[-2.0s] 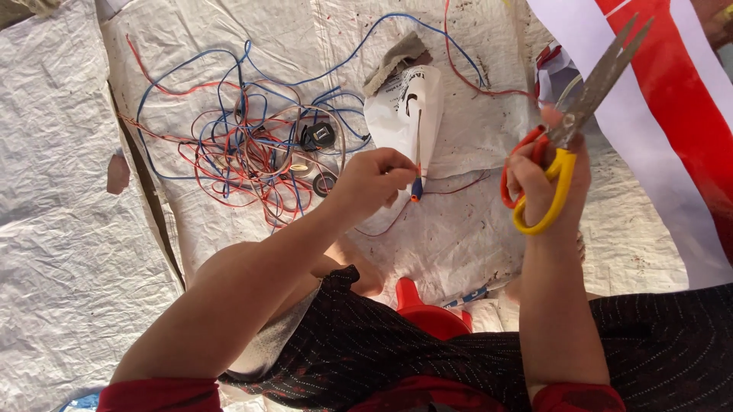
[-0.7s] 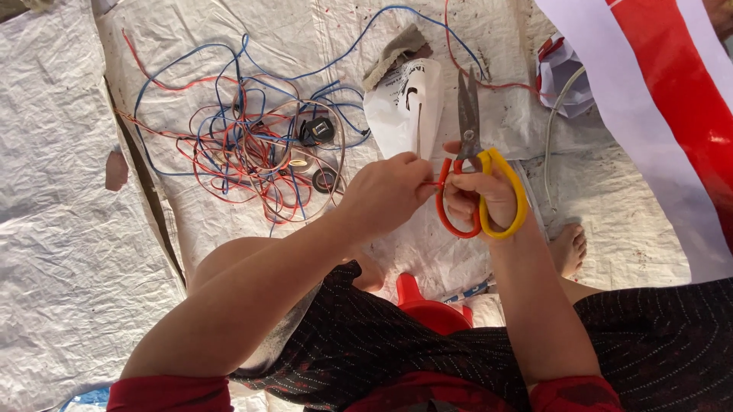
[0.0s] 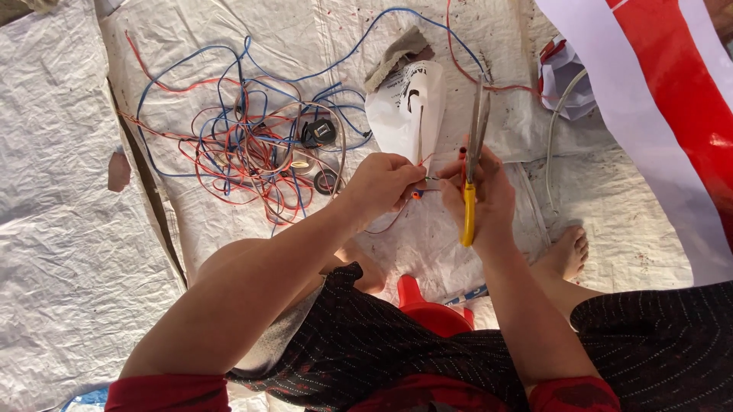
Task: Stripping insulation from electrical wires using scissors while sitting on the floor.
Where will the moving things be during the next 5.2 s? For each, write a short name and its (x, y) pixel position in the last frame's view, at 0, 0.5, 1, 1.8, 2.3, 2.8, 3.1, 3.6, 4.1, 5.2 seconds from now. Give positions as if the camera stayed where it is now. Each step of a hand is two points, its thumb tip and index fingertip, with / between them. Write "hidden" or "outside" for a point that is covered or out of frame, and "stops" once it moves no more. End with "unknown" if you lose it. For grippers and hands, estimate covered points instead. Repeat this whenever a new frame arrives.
scissors with red and yellow handles: (471, 177) (474, 154) (491, 150) (468, 179) (493, 145) (430, 178) (432, 174) (428, 174) stops
grey sheathed cable with coloured inner wires: (407, 181) (414, 176) (409, 172) (406, 173) (406, 163) (388, 158) (390, 159) (389, 161) (379, 151) (377, 146)
left hand: (418, 171)/(424, 180) (420, 180)/(427, 178) (417, 172)/(426, 169) (418, 172)/(421, 172) (416, 161)/(423, 158) (396, 127)/(403, 117) (396, 128)/(404, 118) (406, 138)/(408, 124) (407, 138)/(403, 132) (405, 134)/(400, 138)
right hand: (440, 184)/(467, 141) (449, 181)/(455, 145) (453, 171)/(484, 135) (442, 182)/(468, 142) (465, 157)/(480, 132) (410, 200)/(439, 145) (412, 200)/(450, 142) (406, 199)/(435, 149) (409, 201)/(438, 145) (414, 197)/(444, 140)

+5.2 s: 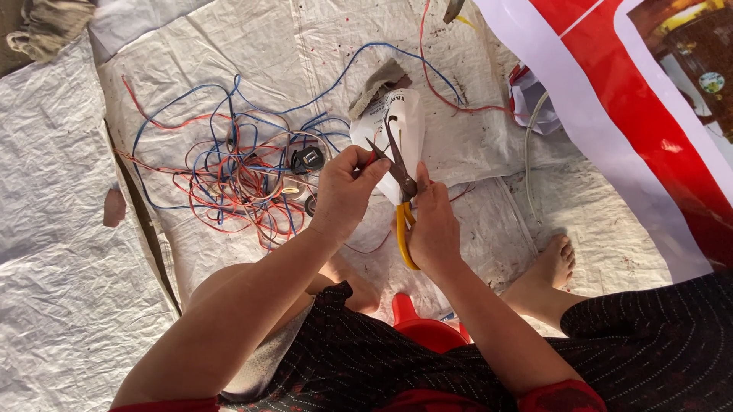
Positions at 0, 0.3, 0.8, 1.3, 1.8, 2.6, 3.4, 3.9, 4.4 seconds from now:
scissors with red and yellow handles: (408, 193) (411, 190) (428, 184) (424, 189) (458, 187) (459, 218) (434, 234) (471, 197) (467, 185)
grey sheathed cable with coloured inner wires: (360, 174) (360, 172) (365, 196) (370, 201) (373, 201) (393, 211) (392, 208) (396, 209) (387, 202)
left hand: (384, 162)/(380, 165) (383, 163)/(378, 165) (383, 172)/(387, 160) (388, 180)/(394, 166) (390, 180)/(397, 170) (414, 202)/(416, 200) (409, 199)/(413, 200) (416, 196)/(415, 193) (397, 184)/(401, 178)
right hand: (398, 220)/(421, 165) (399, 218)/(426, 161) (418, 212)/(436, 154) (415, 207)/(435, 158) (430, 197)/(448, 161) (428, 215)/(450, 180) (413, 216)/(423, 204) (431, 211)/(458, 180) (425, 206)/(464, 154)

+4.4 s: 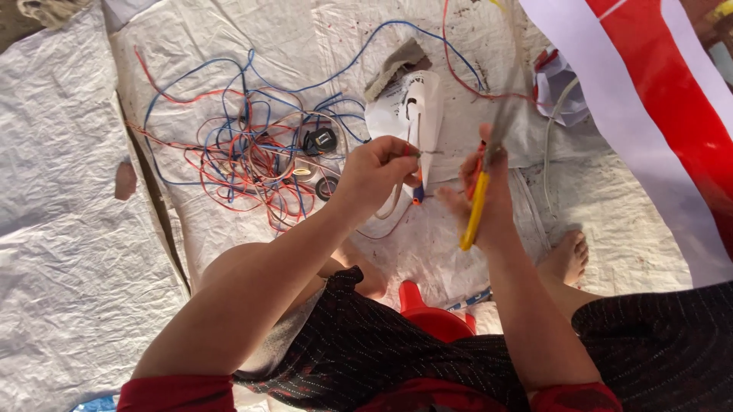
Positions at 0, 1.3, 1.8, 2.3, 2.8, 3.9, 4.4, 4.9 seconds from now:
scissors with red and yellow handles: (486, 166) (430, 173) (431, 173) (455, 175) (494, 161) (502, 160) (528, 153) (489, 154)
grey sheathed cable with coloured inner wires: (400, 181) (394, 159) (392, 157) (395, 161) (419, 186) (412, 186) stops
left hand: (411, 163)/(415, 156) (408, 156)/(410, 142) (413, 155)/(408, 155) (405, 150)/(413, 148) (431, 184)/(435, 179) (427, 185)/(431, 181) stops
right hand: (440, 186)/(485, 132) (411, 201)/(439, 145) (411, 198)/(440, 145) (435, 182)/(448, 143) (449, 179)/(480, 144) (449, 185)/(483, 144) (480, 170)/(516, 141) (448, 182)/(467, 146)

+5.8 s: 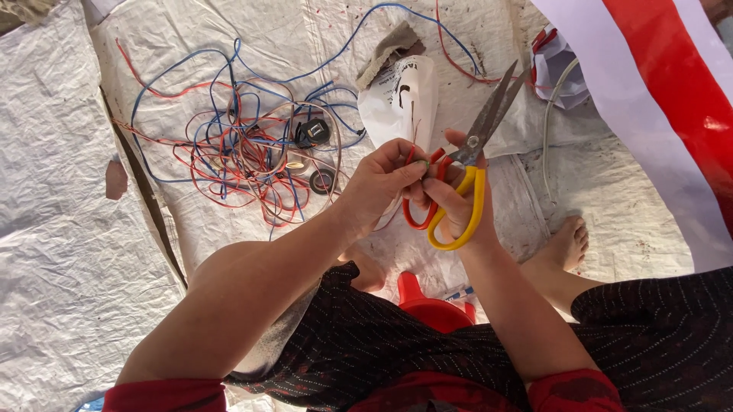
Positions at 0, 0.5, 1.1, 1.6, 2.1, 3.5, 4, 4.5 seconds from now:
scissors with red and yellow handles: (468, 153) (450, 163) (448, 171) (449, 181) (444, 180) (480, 165) (473, 173) (464, 182)
grey sheathed cable with coloured inner wires: (405, 177) (389, 179) (383, 182) (380, 185) (384, 187) (401, 190) (406, 185) (410, 188)
left hand: (420, 165)/(424, 158) (407, 154)/(411, 145) (409, 162)/(409, 154) (404, 173)/(409, 161) (411, 178)/(415, 169) (419, 175)/(424, 165) (424, 184)/(423, 172) (424, 187)/(428, 179)
right hand: (423, 181)/(448, 138) (430, 204)/(446, 131) (439, 192)/(442, 140) (442, 204)/(433, 157) (431, 211)/(430, 152) (439, 180)/(464, 141) (439, 180)/(459, 140) (436, 184)/(454, 142)

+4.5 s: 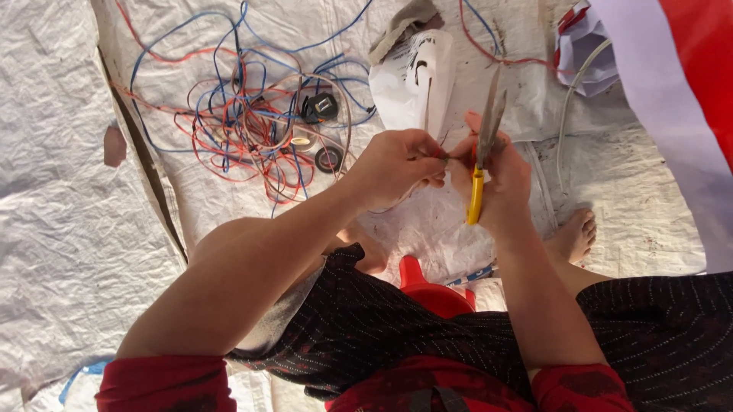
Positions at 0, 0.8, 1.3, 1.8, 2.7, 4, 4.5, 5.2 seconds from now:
scissors with red and yellow handles: (480, 164) (492, 139) (413, 180) (415, 196) (505, 234) stops
grey sheathed cable with coloured inner wires: (421, 167) (498, 207) stops
left hand: (437, 167)/(441, 158) (387, 169)/(380, 144) (373, 176)/(351, 139) unknown
right hand: (449, 164)/(473, 119) (485, 165)/(500, 105) (432, 193)/(443, 155) (429, 220)/(430, 208) (509, 213)/(479, 217) (461, 326)/(481, 272) (468, 243)/(479, 233) (528, 362)/(570, 325)

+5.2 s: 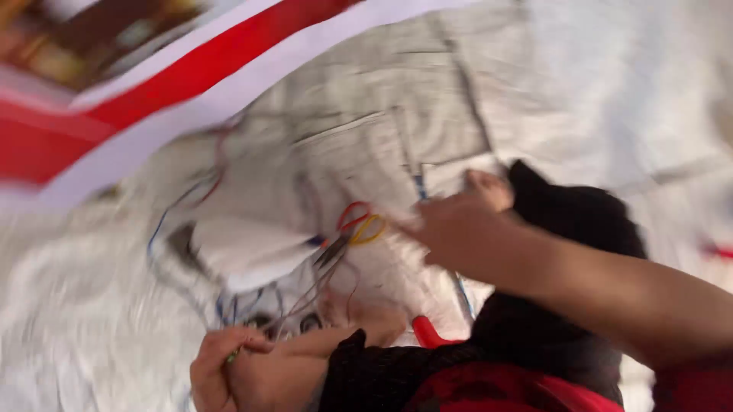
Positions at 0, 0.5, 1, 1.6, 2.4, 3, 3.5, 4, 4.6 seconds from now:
scissors with red and yellow handles: (346, 239) (346, 239) (325, 224) (325, 243) (120, 379) (111, 397) outside outside outside
short piece of wire: (235, 354) (180, 344) (212, 277) (202, 266) (204, 282) (202, 294) (196, 286) (205, 282) (206, 288)
left hand: (238, 346)/(244, 335) (177, 348)/(184, 338) (210, 288)/(217, 274) (205, 268)/(206, 251) (214, 281)/(209, 262) (208, 290)/(208, 277) (197, 295)/(210, 270) (215, 283)/(210, 262) (218, 286)/(220, 286)
right hand: (428, 264)/(396, 228) (426, 217)/(412, 202) (371, 197)/(358, 182) (365, 225)/(363, 175) (281, 257)/(256, 215) (276, 263)/(251, 226) (269, 266)/(256, 211) (260, 291)/(245, 234) (258, 288)/(246, 241)

